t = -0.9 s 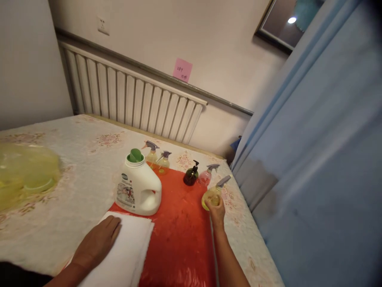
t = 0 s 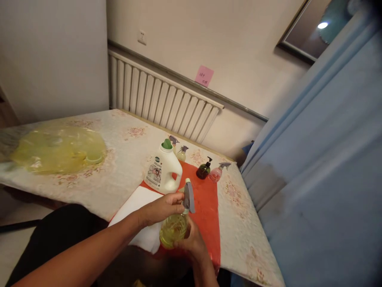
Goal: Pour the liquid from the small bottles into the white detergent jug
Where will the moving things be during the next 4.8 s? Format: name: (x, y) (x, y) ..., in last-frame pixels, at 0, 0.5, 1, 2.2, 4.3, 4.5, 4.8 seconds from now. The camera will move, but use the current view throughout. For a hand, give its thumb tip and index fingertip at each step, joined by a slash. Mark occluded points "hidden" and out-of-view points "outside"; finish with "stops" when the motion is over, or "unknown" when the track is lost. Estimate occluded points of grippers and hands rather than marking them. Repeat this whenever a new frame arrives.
yellow translucent spray bottle: (174, 229) (175, 224) (172, 227) (170, 226) hidden hidden (183, 150)
grey trigger spray head with tube: (189, 196) (185, 191) (186, 194) hidden (137, 193) stops
left hand: (188, 211)/(194, 208) (186, 206)/(186, 199) (184, 204)/(186, 203) unknown
right hand: (173, 245)/(175, 216) (168, 235)/(175, 210) (168, 237)/(176, 208) (164, 240)/(171, 211) unknown

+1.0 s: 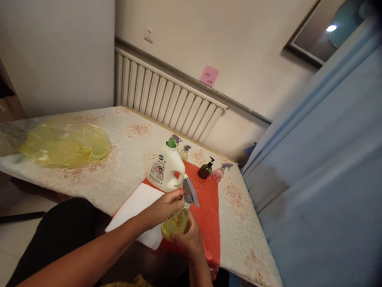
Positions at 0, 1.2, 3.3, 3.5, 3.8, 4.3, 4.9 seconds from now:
yellow translucent spray bottle: (175, 224) (172, 224) hidden hidden (186, 149) stops
grey trigger spray head with tube: (190, 192) hidden (140, 190) stops

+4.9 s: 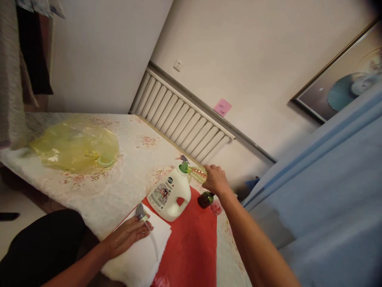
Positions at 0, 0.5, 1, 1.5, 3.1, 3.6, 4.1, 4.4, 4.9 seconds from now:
yellow translucent spray bottle: (199, 174) (199, 173) (199, 170) (197, 168) (197, 181) (191, 232) (187, 239) (185, 241) (184, 246)
grey trigger spray head with tube: (140, 211) (140, 212) (140, 212) (140, 212) (157, 190) (170, 177) (176, 183) (187, 206) (187, 210)
left hand: (145, 220)/(148, 219) (145, 219)/(148, 218) (145, 219)/(149, 218) (144, 219)/(149, 218) (164, 199)/(162, 198) (181, 188)/(175, 185) (188, 196)/(182, 190) (194, 223)/(192, 209) (189, 230)/(190, 222)
right hand: (208, 182)/(204, 170) (209, 179)/(205, 168) (208, 174)/(203, 163) (207, 170)/(201, 160) (200, 191)/(204, 178) (187, 240)/(194, 221) (181, 250)/(192, 227) (177, 253)/(187, 229) (175, 258)/(186, 231)

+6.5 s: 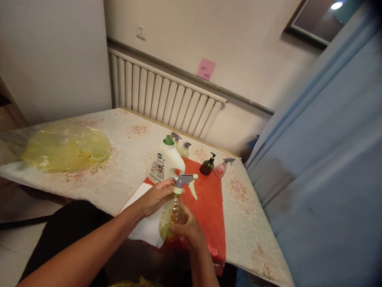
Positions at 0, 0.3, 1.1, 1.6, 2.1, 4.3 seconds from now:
yellow translucent spray bottle: (173, 220) (173, 223) (170, 227) (176, 224) (187, 218) (176, 151)
grey trigger spray head with tube: (184, 181) (183, 183) (179, 187) (180, 181) (188, 183) (171, 143)
left hand: (178, 187)/(181, 187) (180, 190)/(183, 186) (182, 194)/(182, 189) (183, 194)/(185, 187) (189, 193)/(192, 189) unknown
right hand: (170, 231)/(172, 205) (169, 232)/(172, 208) (169, 236)/(171, 210) (172, 235)/(174, 208) (174, 230)/(182, 201) (169, 160)/(176, 154)

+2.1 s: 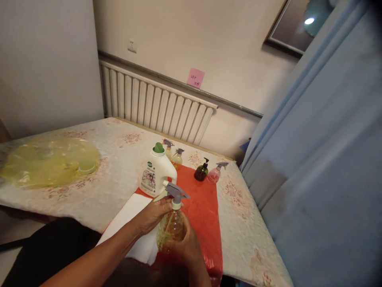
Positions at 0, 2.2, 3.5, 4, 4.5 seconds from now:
yellow translucent spray bottle: (171, 231) (168, 159) stops
grey trigger spray head with tube: (175, 192) (163, 150) stops
right hand: (163, 244)/(173, 212) (162, 168)/(169, 161) unknown

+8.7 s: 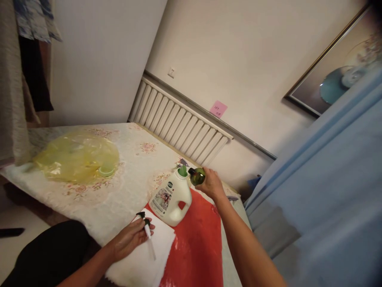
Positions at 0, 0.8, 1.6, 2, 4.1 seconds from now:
dark green round bottle: (198, 176) (195, 173) (194, 172) (194, 171) (194, 230)
black pump head with tube: (144, 218) (144, 219) (143, 219) (144, 219) (171, 192)
left hand: (146, 220)/(151, 220) (147, 221)/(151, 221) (147, 220)/(151, 220) (147, 220)/(151, 220) (179, 198)/(178, 189)
right hand: (197, 185)/(201, 171) (201, 179)/(198, 167) (201, 176)/(196, 163) (201, 175)/(195, 162) (190, 242)/(198, 217)

